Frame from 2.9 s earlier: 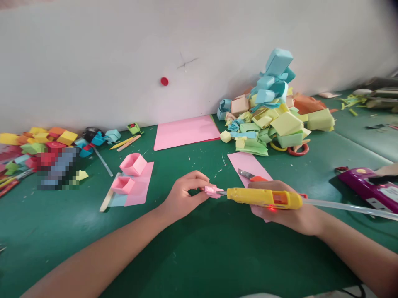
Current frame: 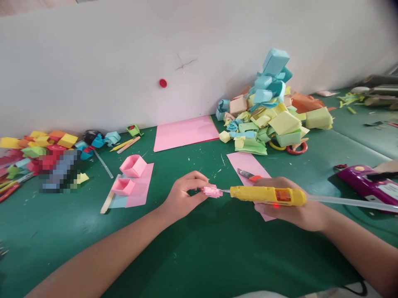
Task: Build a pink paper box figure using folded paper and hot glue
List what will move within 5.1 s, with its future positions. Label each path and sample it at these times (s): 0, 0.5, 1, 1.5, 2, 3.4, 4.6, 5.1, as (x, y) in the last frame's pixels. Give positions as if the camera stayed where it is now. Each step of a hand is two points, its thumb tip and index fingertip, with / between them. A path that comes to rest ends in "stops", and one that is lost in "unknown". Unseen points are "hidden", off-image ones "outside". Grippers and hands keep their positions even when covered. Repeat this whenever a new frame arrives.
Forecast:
yellow hot glue gun: (270, 195) (284, 187) (308, 157) (318, 179) (309, 182) (313, 184) stops
pink accordion-folded paper: (212, 191) (207, 190) (206, 188) (196, 178) (202, 184) (214, 199) (217, 209) (208, 192)
left hand: (214, 191)/(218, 187) (207, 186)/(208, 187) (203, 184)/(203, 187) (193, 173)/(193, 179) (201, 181)/(204, 180) (212, 195)/(219, 194) (217, 206)/(222, 205) (205, 186)/(206, 192)
right hand: (255, 206)/(270, 212) (260, 199)/(265, 200) (296, 169)/(303, 164) (324, 195)/(319, 186) (315, 181)/(312, 171) (242, 182)/(243, 188) (250, 166)/(262, 183) (280, 146)/(283, 149)

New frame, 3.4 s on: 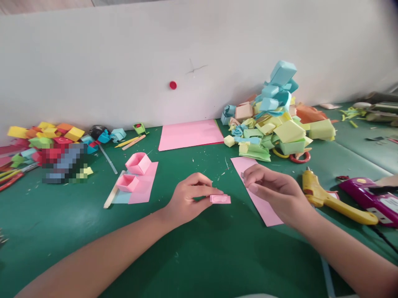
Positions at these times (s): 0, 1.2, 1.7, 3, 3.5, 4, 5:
pink accordion-folded paper: (220, 199) (222, 210) (213, 192) (226, 201) (247, 204) (255, 206) (246, 208)
left hand: (218, 196)/(225, 195) (222, 207)/(227, 206) (210, 187)/(210, 192) (227, 205)/(224, 201) (201, 182)/(192, 201) (137, 161)/(130, 169) (139, 182)/(135, 179)
right hand: (249, 184)/(249, 191) (256, 169)/(267, 187) (288, 153)/(290, 155) (226, 200)/(222, 198) (248, 188)/(242, 200) (256, 200)/(255, 202) (242, 198)/(244, 198)

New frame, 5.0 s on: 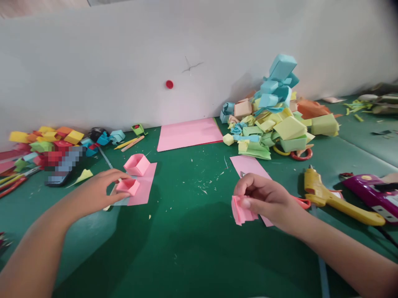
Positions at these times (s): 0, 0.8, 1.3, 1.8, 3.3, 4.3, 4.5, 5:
pink accordion-folded paper: (243, 209) (231, 213) (220, 217) (219, 217) (227, 203) (228, 200) (228, 200) (231, 198)
small pink paper box: (127, 186) (213, 221) (217, 220) (218, 221) (224, 211) (224, 208) (224, 208) (226, 205)
left hand: (137, 184)/(133, 181) (214, 236)/(220, 207) (220, 236)/(217, 195) (220, 233)/(216, 205) (218, 224)/(219, 215) (222, 218)/(220, 217) (223, 222)/(218, 220) (219, 213)/(221, 204)
right hand: (239, 200)/(242, 199) (232, 206)/(231, 206) (227, 212)/(222, 215) (225, 213)/(219, 218) (231, 214)/(215, 189) (232, 210)/(215, 190) (232, 209)/(214, 190) (233, 208)/(218, 189)

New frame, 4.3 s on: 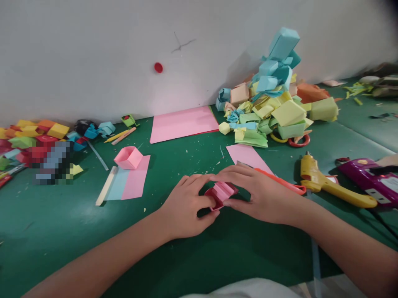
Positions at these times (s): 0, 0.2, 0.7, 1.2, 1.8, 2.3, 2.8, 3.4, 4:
small pink paper box: (218, 199) (219, 199) (221, 197) (221, 196) (221, 198) (222, 198) (223, 196) stops
left hand: (217, 208)/(215, 208) (218, 212)/(213, 210) (213, 204)/(215, 195) (203, 191)/(202, 199) (207, 204)/(216, 198) (212, 203)/(217, 198) (210, 201)/(217, 195) (218, 200)/(220, 193) (216, 197)/(220, 182)
right hand: (226, 201)/(209, 181) (226, 199)/(208, 181) (228, 198)/(212, 180) (235, 196)/(213, 182) (232, 198)/(213, 184) (230, 198)/(213, 186) (232, 196)/(214, 182) (233, 194)/(216, 176) (231, 196)/(215, 170)

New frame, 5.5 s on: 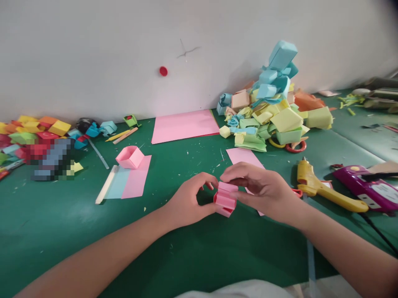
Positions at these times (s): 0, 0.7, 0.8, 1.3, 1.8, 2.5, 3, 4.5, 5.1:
yellow hot glue gun: (311, 181) (311, 181) (311, 181) (311, 181) (311, 181) (310, 180) (353, 151) (251, 182) (248, 186)
pink accordion-folded paper: (226, 195) (224, 195) (224, 195) (225, 208) (224, 211) (231, 225) (234, 237) (206, 184) (204, 185)
small pink paper box: (225, 206) (224, 207) (224, 208) (225, 221) (225, 222) (227, 230) (229, 241) (202, 194) (201, 195)
left hand: (219, 204)/(218, 188) (225, 203)/(226, 194) (222, 200)/(225, 192) (224, 203)/(224, 193) (219, 208)/(223, 203) (224, 222)/(230, 222) (228, 241)/(237, 233) (204, 184)/(205, 189) (204, 184)/(205, 189)
right hand: (232, 194)/(224, 180) (234, 192)/(223, 187) (234, 193)/(223, 187) (228, 197)/(219, 185) (235, 201)/(225, 189) (323, 199)/(315, 178) (328, 164)/(322, 160) (241, 198)/(239, 204) (235, 201)/(242, 207)

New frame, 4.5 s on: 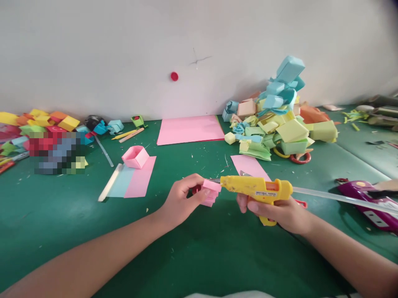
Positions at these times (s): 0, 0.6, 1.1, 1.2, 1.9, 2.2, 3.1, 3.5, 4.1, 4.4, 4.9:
right hand: (248, 205)/(244, 211) (241, 208)/(247, 214) (242, 208)/(246, 213) (242, 208)/(246, 212) (242, 207)/(247, 213) (242, 207)/(246, 213) (244, 206)/(253, 215) stops

